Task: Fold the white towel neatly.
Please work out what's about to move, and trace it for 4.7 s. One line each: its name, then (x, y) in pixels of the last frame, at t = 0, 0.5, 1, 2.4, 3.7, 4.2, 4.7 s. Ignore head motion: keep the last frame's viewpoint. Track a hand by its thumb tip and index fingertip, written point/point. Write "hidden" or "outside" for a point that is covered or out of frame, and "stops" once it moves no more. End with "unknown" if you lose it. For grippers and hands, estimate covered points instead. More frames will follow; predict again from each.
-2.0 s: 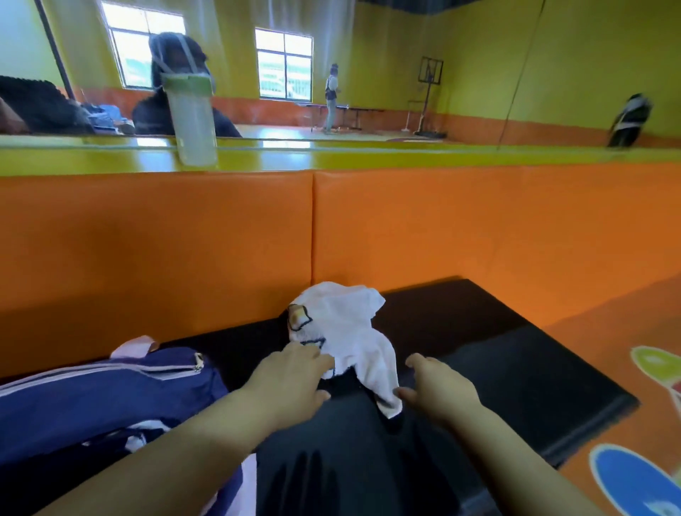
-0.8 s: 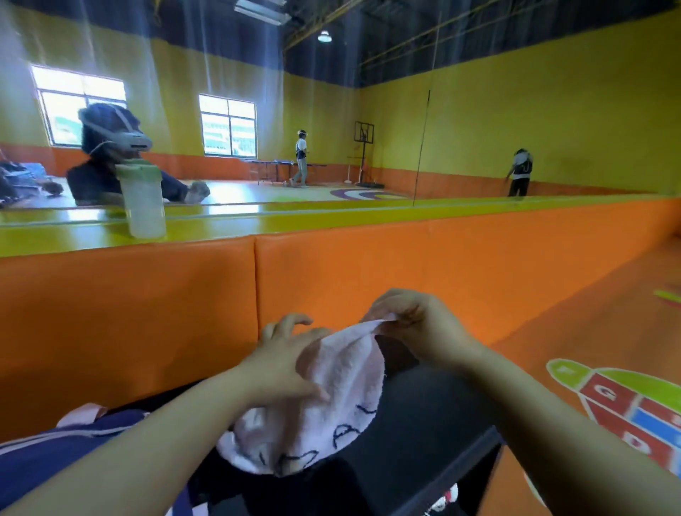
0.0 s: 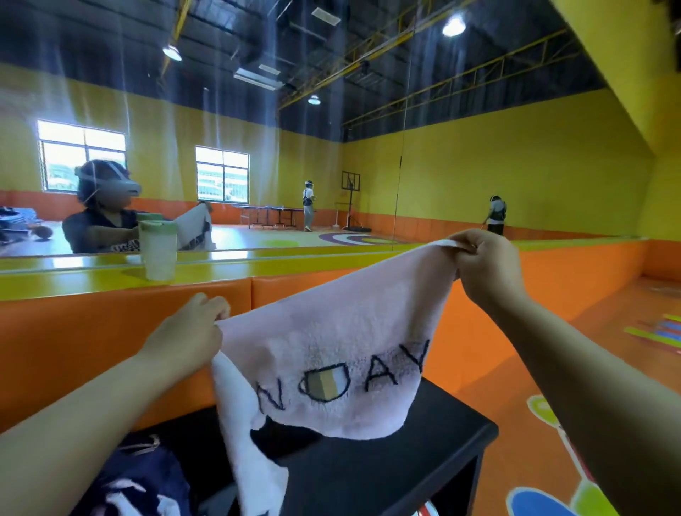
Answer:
white towel with black lettering: (325, 362) (325, 399) (309, 452) outside outside (284, 515) outside
right hand: (455, 251)/(443, 243) (455, 273)/(452, 278) (396, 341)/(373, 352) (346, 489)/(369, 479) (374, 466)/(378, 467) (419, 386)/(414, 379) (455, 358)/(450, 346)

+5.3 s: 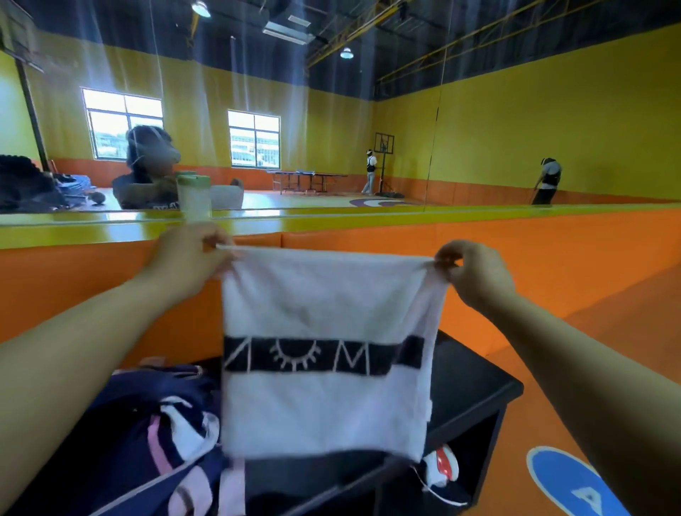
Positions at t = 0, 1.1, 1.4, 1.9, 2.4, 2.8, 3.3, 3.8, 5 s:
white towel with black lettering: (328, 354) (324, 376) (340, 384) (340, 385) (349, 411) (367, 406) (366, 383) (358, 386) (326, 403)
left hand: (235, 252)/(235, 252) (283, 412)/(285, 401) (332, 432)/(340, 431) (309, 438)/(313, 413) (321, 495)/(322, 456) (284, 440)/(291, 436) (296, 363)/(289, 377) (293, 367)/(285, 372) (311, 442)/(313, 425)
right hand: (449, 264)/(436, 257) (351, 410)/(346, 410) (399, 403)/(396, 396) (378, 468)/(363, 424) (439, 465)/(407, 442) (455, 437)/(449, 436) (426, 362)/(432, 372) (408, 364)/(417, 373) (364, 462)/(339, 424)

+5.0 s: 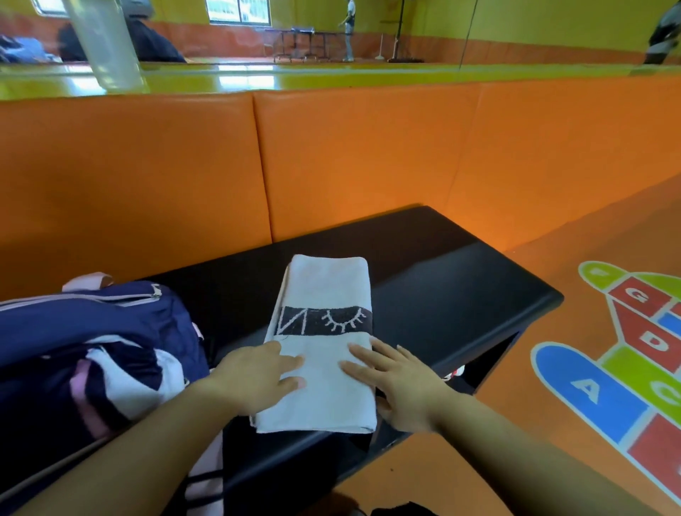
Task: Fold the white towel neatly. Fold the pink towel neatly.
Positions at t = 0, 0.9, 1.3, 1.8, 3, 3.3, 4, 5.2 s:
white towel with black lettering: (322, 340) (324, 338) (325, 331) (315, 335) (281, 356) stops
left hand: (306, 377)/(308, 352) (298, 386)/(299, 362) (292, 327)/(296, 317) (289, 328)/(264, 319) (190, 350)/(190, 342) outside outside outside
right hand: (371, 398)/(340, 356) (368, 313)/(359, 338) (359, 318)/(355, 315) (345, 303)/(367, 297) (262, 341)/(264, 311) (30, 405)/(59, 370) outside outside

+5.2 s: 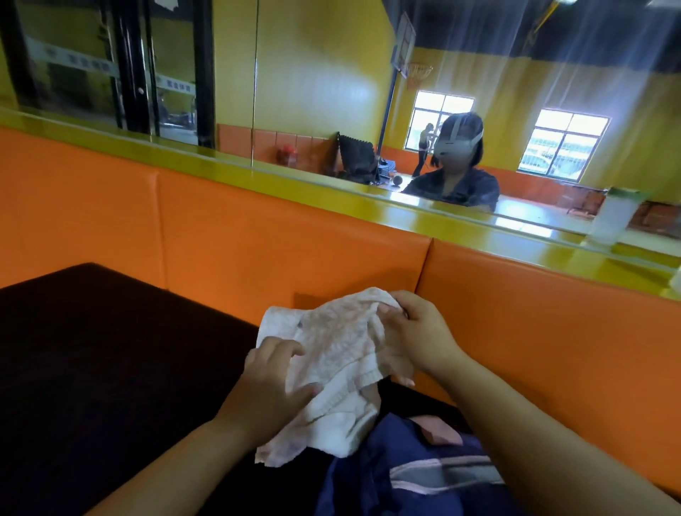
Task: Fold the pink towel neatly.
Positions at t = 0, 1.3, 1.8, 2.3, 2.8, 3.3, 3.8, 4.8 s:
pale pink houndstooth towel: (328, 372) outside outside outside outside outside outside hidden
left hand: (322, 382)/(312, 352) (256, 467)/(234, 440) (246, 453)/(244, 462) (188, 408)/(194, 407) (54, 487)/(81, 452) outside unknown
right hand: (382, 303)/(376, 315) (362, 385)/(392, 414) (367, 449)/(370, 436) (399, 417)/(402, 426) outside outside outside unknown

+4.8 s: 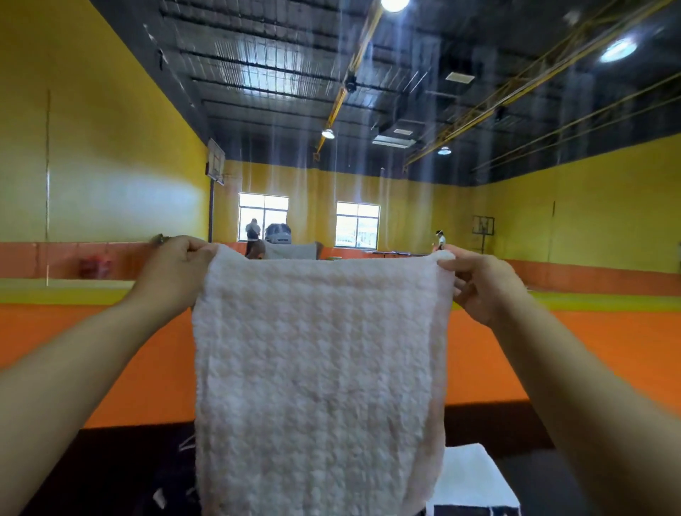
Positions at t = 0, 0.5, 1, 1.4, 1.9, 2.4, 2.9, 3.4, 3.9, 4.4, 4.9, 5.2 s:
pale pink houndstooth towel: (321, 385) (455, 411) (525, 438) (510, 443) (494, 421) (476, 433) (482, 454) (484, 477) (484, 485) (476, 492) (474, 502) (476, 483)
left hand: (218, 241)/(221, 261) (350, 294)/(347, 283) (396, 298)/(388, 295) (396, 311)/(391, 312) (412, 331)/(411, 331) (408, 350)/(407, 350) (409, 384)/(407, 390) (411, 465)/(412, 460) (407, 491)/(413, 483) (419, 434)/(408, 430) (439, 454)/(429, 451) (439, 442)/(421, 434)
right hand: (440, 266)/(434, 250) (563, 290)/(574, 279) (660, 290)/(678, 310) (630, 315)/(638, 334) (581, 343)/(585, 350) (537, 364)/(540, 369) (559, 408)/(556, 416) outside outside (556, 480)/(555, 474) (518, 478)/(512, 468) (527, 463)/(531, 453)

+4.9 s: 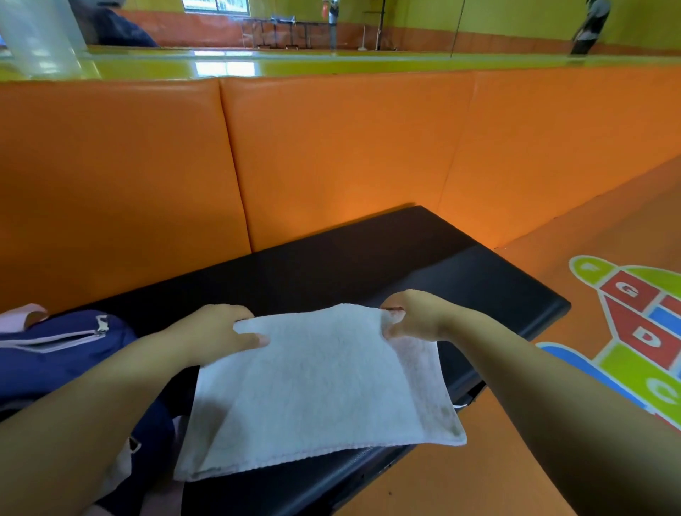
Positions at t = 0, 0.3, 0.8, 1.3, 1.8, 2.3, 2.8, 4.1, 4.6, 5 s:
pale pink houndstooth towel: (322, 385) (321, 379) (312, 383) (291, 509) outside outside outside outside (310, 368) (309, 363)
left hand: (272, 339)/(261, 331) (261, 336)/(230, 329) (136, 292)/(122, 304) (65, 388)/(52, 428) (66, 493)/outside outside outside outside/(158, 482) (293, 371)/(261, 319) (287, 363)/(266, 327)
right hand: (385, 334)/(379, 316) (398, 323)/(406, 308) (510, 323)/(497, 308) (462, 359)/(473, 359) (272, 504)/(290, 476) outside outside (360, 494)/(346, 442) (346, 325)/(347, 289) (347, 328)/(342, 313)

